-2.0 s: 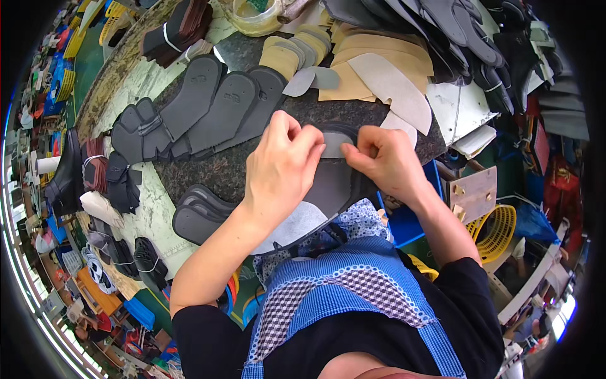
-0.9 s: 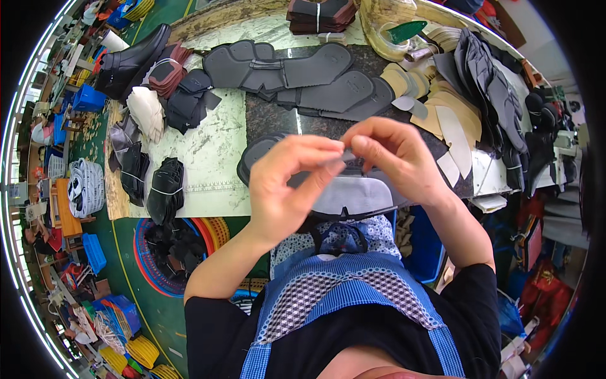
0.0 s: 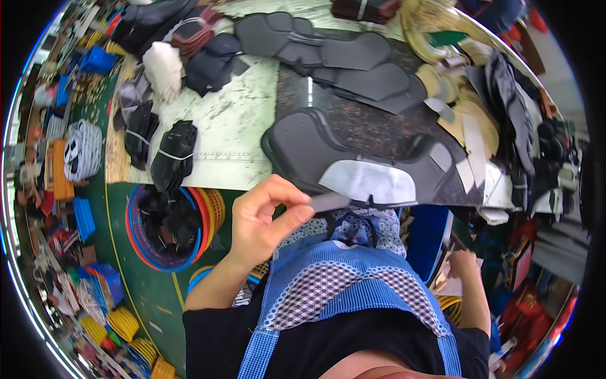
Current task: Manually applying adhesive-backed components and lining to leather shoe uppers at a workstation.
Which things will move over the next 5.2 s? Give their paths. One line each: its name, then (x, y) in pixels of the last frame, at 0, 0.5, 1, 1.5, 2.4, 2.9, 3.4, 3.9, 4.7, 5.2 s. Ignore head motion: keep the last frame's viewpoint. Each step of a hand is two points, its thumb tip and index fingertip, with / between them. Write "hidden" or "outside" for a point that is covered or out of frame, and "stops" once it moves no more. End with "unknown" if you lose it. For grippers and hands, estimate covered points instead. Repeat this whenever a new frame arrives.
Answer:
small grey adhesive patch: (328, 202) (292, 138) (300, 131) (314, 120) stops
dark grey leather shoe upper: (311, 47) (311, 47) (311, 47) (320, 39) (439, 162) stops
long pale grey heel lining: (474, 147) (474, 147) (474, 147) (468, 146) (433, 193) (422, 261) (375, 281) (379, 180) (383, 182) (383, 187)
left hand: (309, 216)/(303, 203) (285, 143)/(268, 127) (285, 132)/(279, 130) (285, 38)/(292, 29) (446, 186)/(444, 170) (426, 247)/(461, 219) (348, 279)/(336, 271) (348, 182)/(334, 180) (368, 217)/(397, 179) (398, 173)/(406, 142)
right hand: (445, 266)/(452, 255) (308, 141)/(322, 152) (316, 128)/(344, 131) (486, 168)/(480, 173) (452, 209)/(451, 193) (438, 244)/(432, 257) (432, 262)/(436, 264) (401, 191)/(411, 187) (437, 142)/(445, 142) (431, 119)/(429, 101)

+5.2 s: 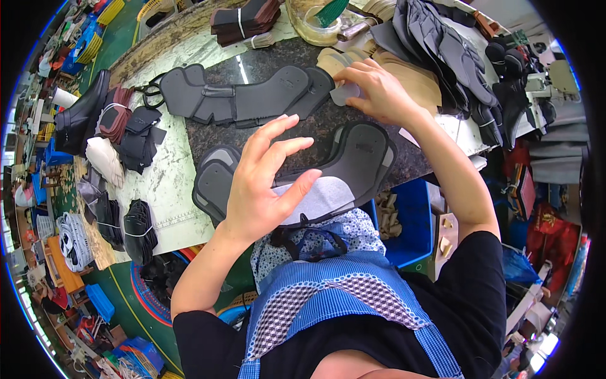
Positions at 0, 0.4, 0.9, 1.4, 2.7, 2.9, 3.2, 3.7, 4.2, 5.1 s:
small grey adhesive patch: (345, 93) (317, 115) (326, 235) (257, 255) (218, 184) (214, 176) stops
small grey adhesive patch: (363, 91) (363, 91) (363, 91) (363, 91) (364, 90) (344, 138) (356, 240) (364, 202) (406, 213) (366, 143)
small tan backing paper: hidden hidden hidden hidden hidden hidden hidden (420, 204) (404, 206) hidden
left hand: (315, 180)/(308, 145) (312, 136)/(304, 112) (327, 234)/(324, 183) (251, 264)/(243, 256) (280, 162)/(267, 129) (343, 138)/(340, 127) (356, 233)/(366, 179) (358, 213)/(374, 167) (391, 219)/(399, 207) (357, 137)/(351, 139)
right hand: (354, 98)/(344, 81) (328, 128)/(319, 124) (346, 231)/(345, 231) (422, 230)/(426, 227) (367, 96)/(376, 89) (360, 137)/(361, 132) (377, 238)/(373, 242) (427, 211)/(423, 217) (415, 213)/(417, 221) (375, 149)/(376, 166)

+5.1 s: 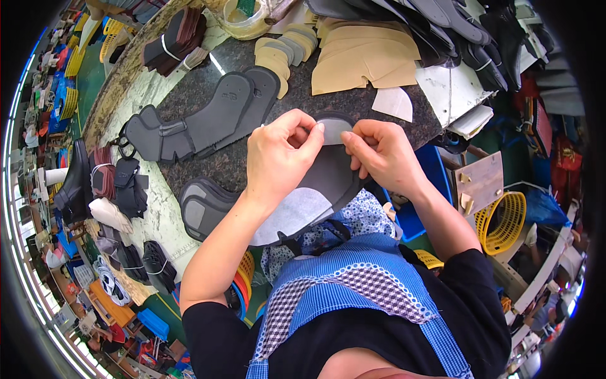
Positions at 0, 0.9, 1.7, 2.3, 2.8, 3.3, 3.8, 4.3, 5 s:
dark grey leather shoe upper: (189, 131) (176, 131) (263, 195) stops
stack of pale heel linings: hidden hidden hidden (354, 104) (381, 91) stops
long pale grey heel lining: hidden hidden hidden hidden (342, 149) (348, 261) (341, 276) (285, 216) (285, 206)
left hand: (319, 129)/(314, 133) (177, 153)/(177, 132) (300, 209)/(294, 188) (387, 106)/(385, 103) (335, 200)/(300, 137) (356, 276)/(355, 224) (308, 306)/(299, 320) (255, 240)/(238, 238) (303, 254)/(291, 214)
right hand: (345, 137)/(352, 154) (385, 79)/(394, 78) (376, 66)/(383, 48) (399, 88)/(388, 83) (379, 156)/(378, 153) (371, 266)/(381, 259) (446, 147)/(435, 149) (311, 228)/(325, 209) (301, 117)/(326, 105)

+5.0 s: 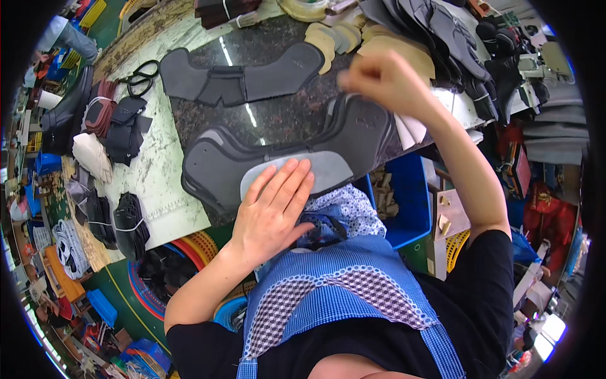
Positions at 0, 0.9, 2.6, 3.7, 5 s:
small grey adhesive patch: hidden hidden (327, 197) (222, 231) (201, 156)
left hand: (307, 228)/(311, 177) (264, 116)/(265, 87) (339, 190)/(327, 164) (219, 247)/(202, 232) (304, 223)/(308, 185)
right hand: (344, 89)/(362, 89) (343, 73)/(358, 77) (355, 182)/(352, 185) (423, 211)/(429, 202) (315, 50)/(331, 45)

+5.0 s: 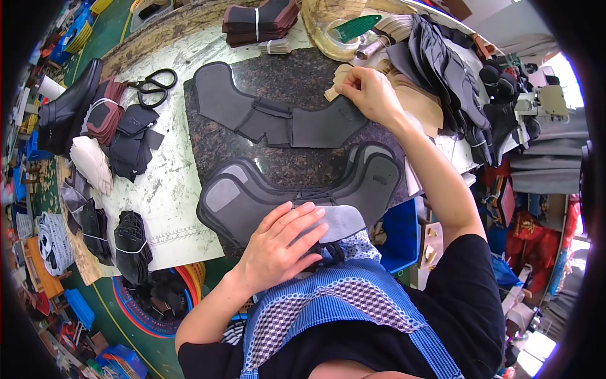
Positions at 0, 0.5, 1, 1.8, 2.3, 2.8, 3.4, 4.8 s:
dark grey leather shoe upper: (276, 123) (276, 123) (276, 123) (276, 123) (276, 123) (271, 125) (307, 77) (315, 191)
small grey adhesive patch: (335, 91) (338, 86) (391, 170) (412, 206) (383, 169) stops
long pale grey heel lining: hidden hidden hidden (414, 143) (414, 143) (410, 143) (466, 151) (392, 279)
left hand: (317, 261)/(325, 229) (294, 162)/(292, 123) (371, 168)/(371, 151) (382, 197)/(379, 191) (363, 170)/(354, 146) (244, 137)/(254, 109) (265, 88)/(293, 70) (386, 258)/(403, 243)
right hand: (336, 92)/(351, 88) (336, 85)/(343, 83) (402, 151)/(388, 150) (405, 229)/(409, 232) (377, 179)/(381, 194) (414, 159)/(425, 158) (467, 164)/(462, 160) (394, 260)/(390, 274)

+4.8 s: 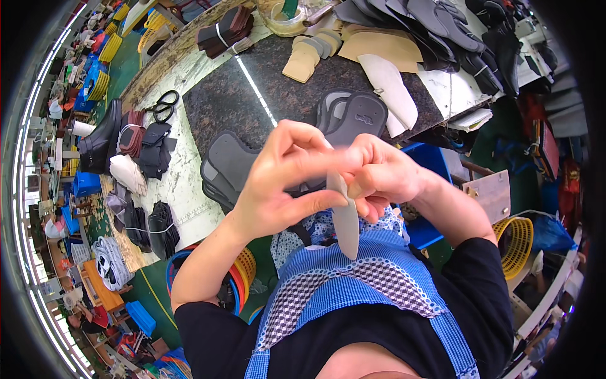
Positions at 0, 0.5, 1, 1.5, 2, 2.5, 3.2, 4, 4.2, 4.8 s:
long pale grey heel lining: (345, 213) (350, 213) (324, 244) (299, 167) (299, 174) (277, 177) stops
small grey adhesive patch: hidden hidden hidden hidden hidden (300, 61) (307, 197) (217, 163) (223, 160) (217, 168)
left hand: (339, 190)/(343, 166) (345, 225)/(360, 213) (280, 251)/(266, 245) (270, 169)/(254, 170) (309, 230)/(305, 178) (275, 165)/(270, 140) (305, 198)/(299, 166) (207, 171)/(192, 166) (216, 168)/(199, 167) (291, 221)/(284, 195)
right hand: (353, 193)/(354, 212) (369, 203)/(363, 220) (428, 188)/(434, 194) (325, 164)/(346, 157) (309, 114)/(335, 109) (298, 62)/(311, 64) (314, 193)/(312, 199) (226, 159)/(244, 160) (231, 157)/(248, 158) (296, 71)/(296, 60)

